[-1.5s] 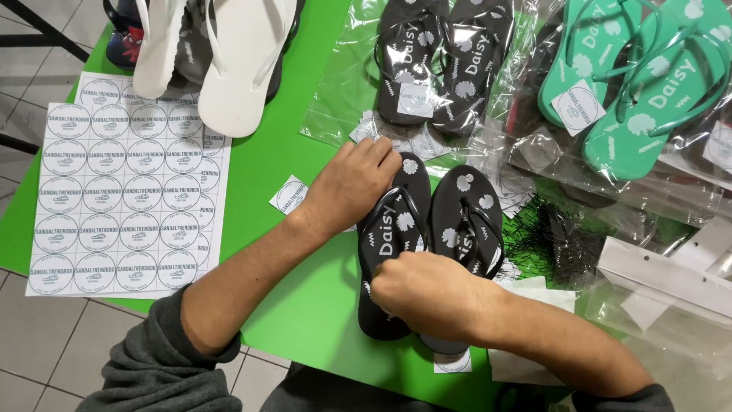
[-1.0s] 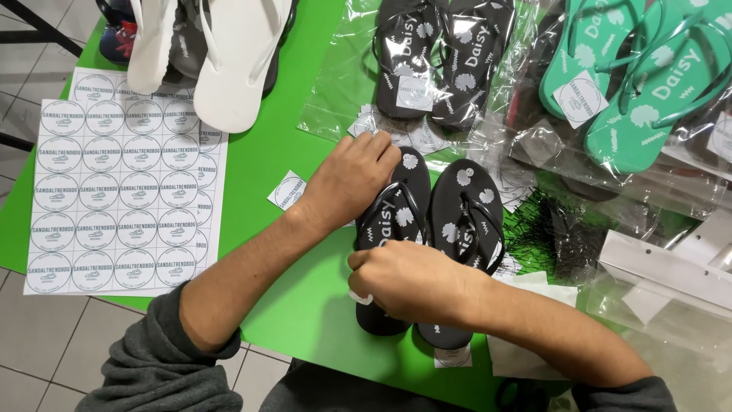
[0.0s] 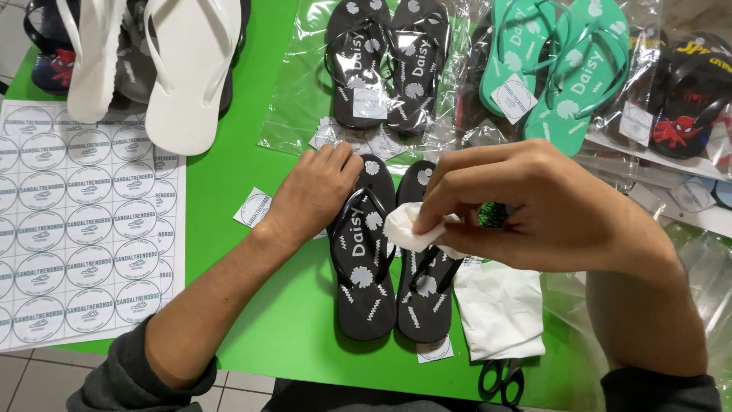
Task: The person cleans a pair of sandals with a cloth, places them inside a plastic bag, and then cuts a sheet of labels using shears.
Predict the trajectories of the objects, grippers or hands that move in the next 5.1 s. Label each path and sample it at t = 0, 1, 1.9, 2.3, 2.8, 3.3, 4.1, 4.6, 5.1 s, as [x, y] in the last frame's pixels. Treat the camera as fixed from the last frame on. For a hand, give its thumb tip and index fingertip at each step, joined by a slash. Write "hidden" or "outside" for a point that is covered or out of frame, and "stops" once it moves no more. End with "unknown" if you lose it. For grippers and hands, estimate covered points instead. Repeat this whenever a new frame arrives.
crumpled white cloth: [412, 227] [437, 353] [466, 338] stops
clear plastic bag: hidden [643, 320] [643, 320] [643, 320] [677, 248] [677, 174] [664, 148] [616, 99] [410, 236]
left hand: [340, 171]/[349, 173] [336, 171]/[347, 178] [333, 174]/[346, 175] [332, 174]/[346, 173] [334, 174]/[345, 176] [341, 175]/[347, 175] [347, 175]/[350, 177] [351, 170]/[355, 166] [326, 146]/[364, 138]
right hand: [429, 230]/[418, 234] [458, 365]/[455, 362] [552, 335]/[557, 321] [582, 341]/[599, 319] [728, 257]/[728, 253] outside outside outside [413, 308]/[387, 285]

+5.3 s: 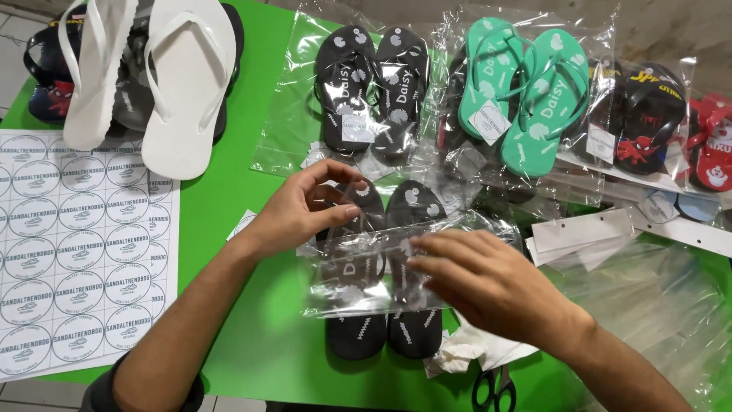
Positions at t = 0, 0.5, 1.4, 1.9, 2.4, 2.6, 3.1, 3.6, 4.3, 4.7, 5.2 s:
clear plastic bag: [406, 257] [377, 233] [350, 205] [345, 172] [343, 173] [347, 173] [360, 190] [365, 187] [372, 190] stops
left hand: [357, 209]/[359, 180] [344, 193]/[342, 172] [248, 117]/[227, 116] [343, 186]/[335, 168] [366, 237]/[357, 226] [366, 230]/[358, 230] [360, 208]/[357, 214] [382, 222]/[385, 213] [395, 230]/[392, 227] [388, 228]/[384, 222] [387, 241]/[378, 237]
right hand: [426, 286]/[411, 261] [453, 255]/[453, 235] [453, 304]/[456, 282] [433, 212]/[436, 207] [429, 224]/[430, 221] [434, 222]/[435, 221] [449, 225]/[451, 234] [438, 241]/[444, 232] [439, 241]/[447, 238] [440, 243]/[447, 239] [440, 248]/[448, 245]

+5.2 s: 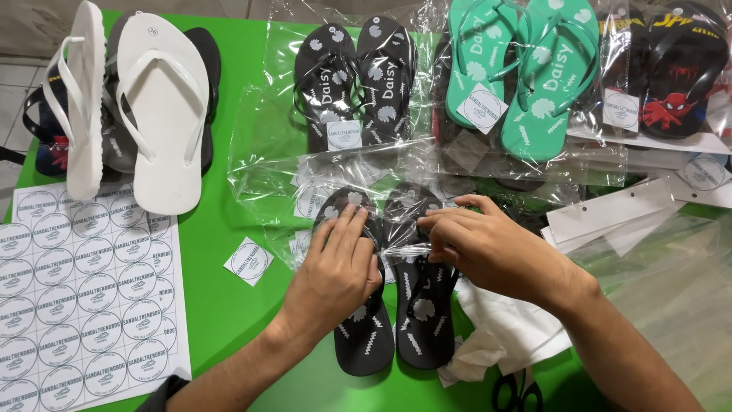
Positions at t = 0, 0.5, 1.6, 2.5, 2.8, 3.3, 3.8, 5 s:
clear plastic bag: [349, 204] [346, 213] [348, 216] [346, 217] [347, 207] [350, 206] [350, 207] [362, 216]
left hand: [374, 255]/[366, 251] [365, 255]/[360, 251] [366, 291]/[366, 268] [331, 289]/[330, 285] [320, 278]/[317, 273] [312, 284]/[309, 285] [323, 278]/[315, 269] [302, 262]/[310, 272]
right hand: [433, 256]/[441, 252] [428, 253]/[435, 248] [452, 269]/[442, 260] [440, 266]/[442, 258] [441, 264]/[442, 255] [443, 261]/[450, 257] [450, 258]/[454, 250] [464, 251]/[460, 244]

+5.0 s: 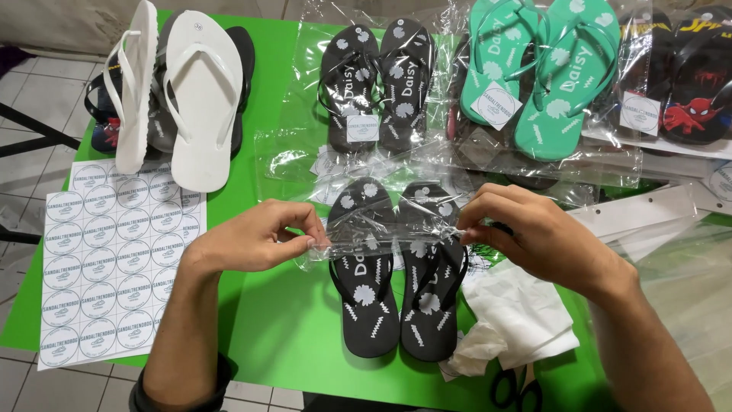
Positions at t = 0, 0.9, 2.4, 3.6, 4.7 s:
clear plastic bag: [372, 198] [368, 201] [372, 209] [363, 278] [358, 266]
left hand: [314, 239]/[321, 249] [291, 232]/[287, 228] [270, 223]/[254, 160] [296, 180]/[287, 176] [283, 174]/[259, 153]
right hand: [466, 236]/[462, 229] [472, 236]/[478, 227] [489, 239]/[489, 194] [491, 324]/[488, 313] [464, 252]/[441, 235]

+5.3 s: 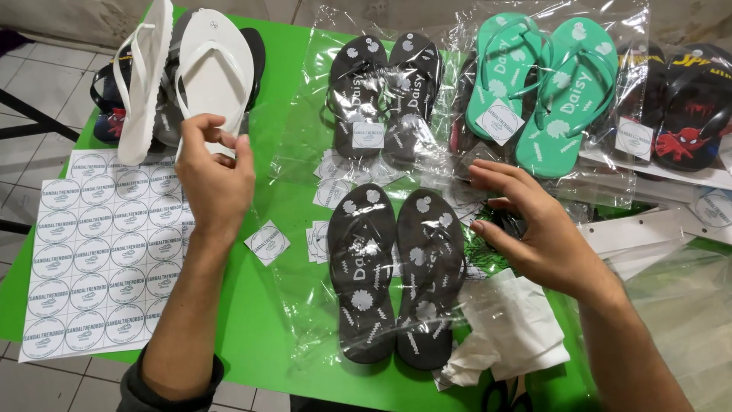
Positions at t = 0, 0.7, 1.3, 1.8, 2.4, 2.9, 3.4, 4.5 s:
clear plastic bag: [360, 240] [357, 219] [361, 237] [358, 219] [362, 219] [361, 220] [361, 220] [363, 206]
left hand: [241, 137]/[223, 124] [203, 135]/[171, 115] [370, 280]/[359, 267] [387, 303]/[366, 278] [380, 294]/[366, 263] [380, 294]/[367, 265] [379, 283]/[363, 266] [357, 221]/[347, 230]
right hand: [474, 228]/[468, 171] [467, 245]/[472, 240] [466, 237]/[458, 229] [474, 210]/[465, 192] [479, 205]/[475, 180] [430, 300]/[417, 281] [423, 284]/[423, 283] [427, 282]/[432, 279]

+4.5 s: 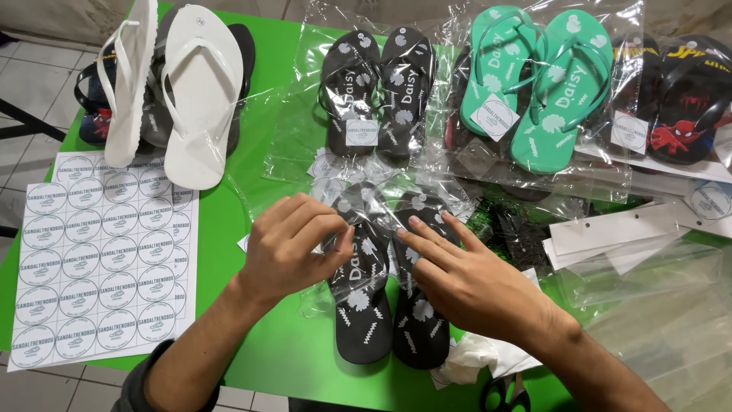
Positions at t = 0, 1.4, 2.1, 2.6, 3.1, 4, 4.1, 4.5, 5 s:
clear plastic bag: [357, 206] [365, 201] [366, 202] [381, 166] [385, 155] [391, 144] [392, 144] [380, 151] [370, 151]
left hand: [350, 222]/[340, 231] [383, 268]/[376, 251] [355, 284]/[374, 259] [359, 235]/[357, 244] [368, 246]/[385, 210] [325, 228]/[357, 178] [320, 229]/[358, 178] [311, 215]/[348, 173] [314, 212]/[342, 165]
right hand: [423, 282]/[427, 279] [393, 297]/[396, 277] [412, 287]/[411, 288] [414, 263]/[418, 269] [419, 261]/[421, 264] [455, 255]/[413, 242] [456, 258]/[413, 239] [462, 265]/[417, 242] [439, 324]/[411, 306]

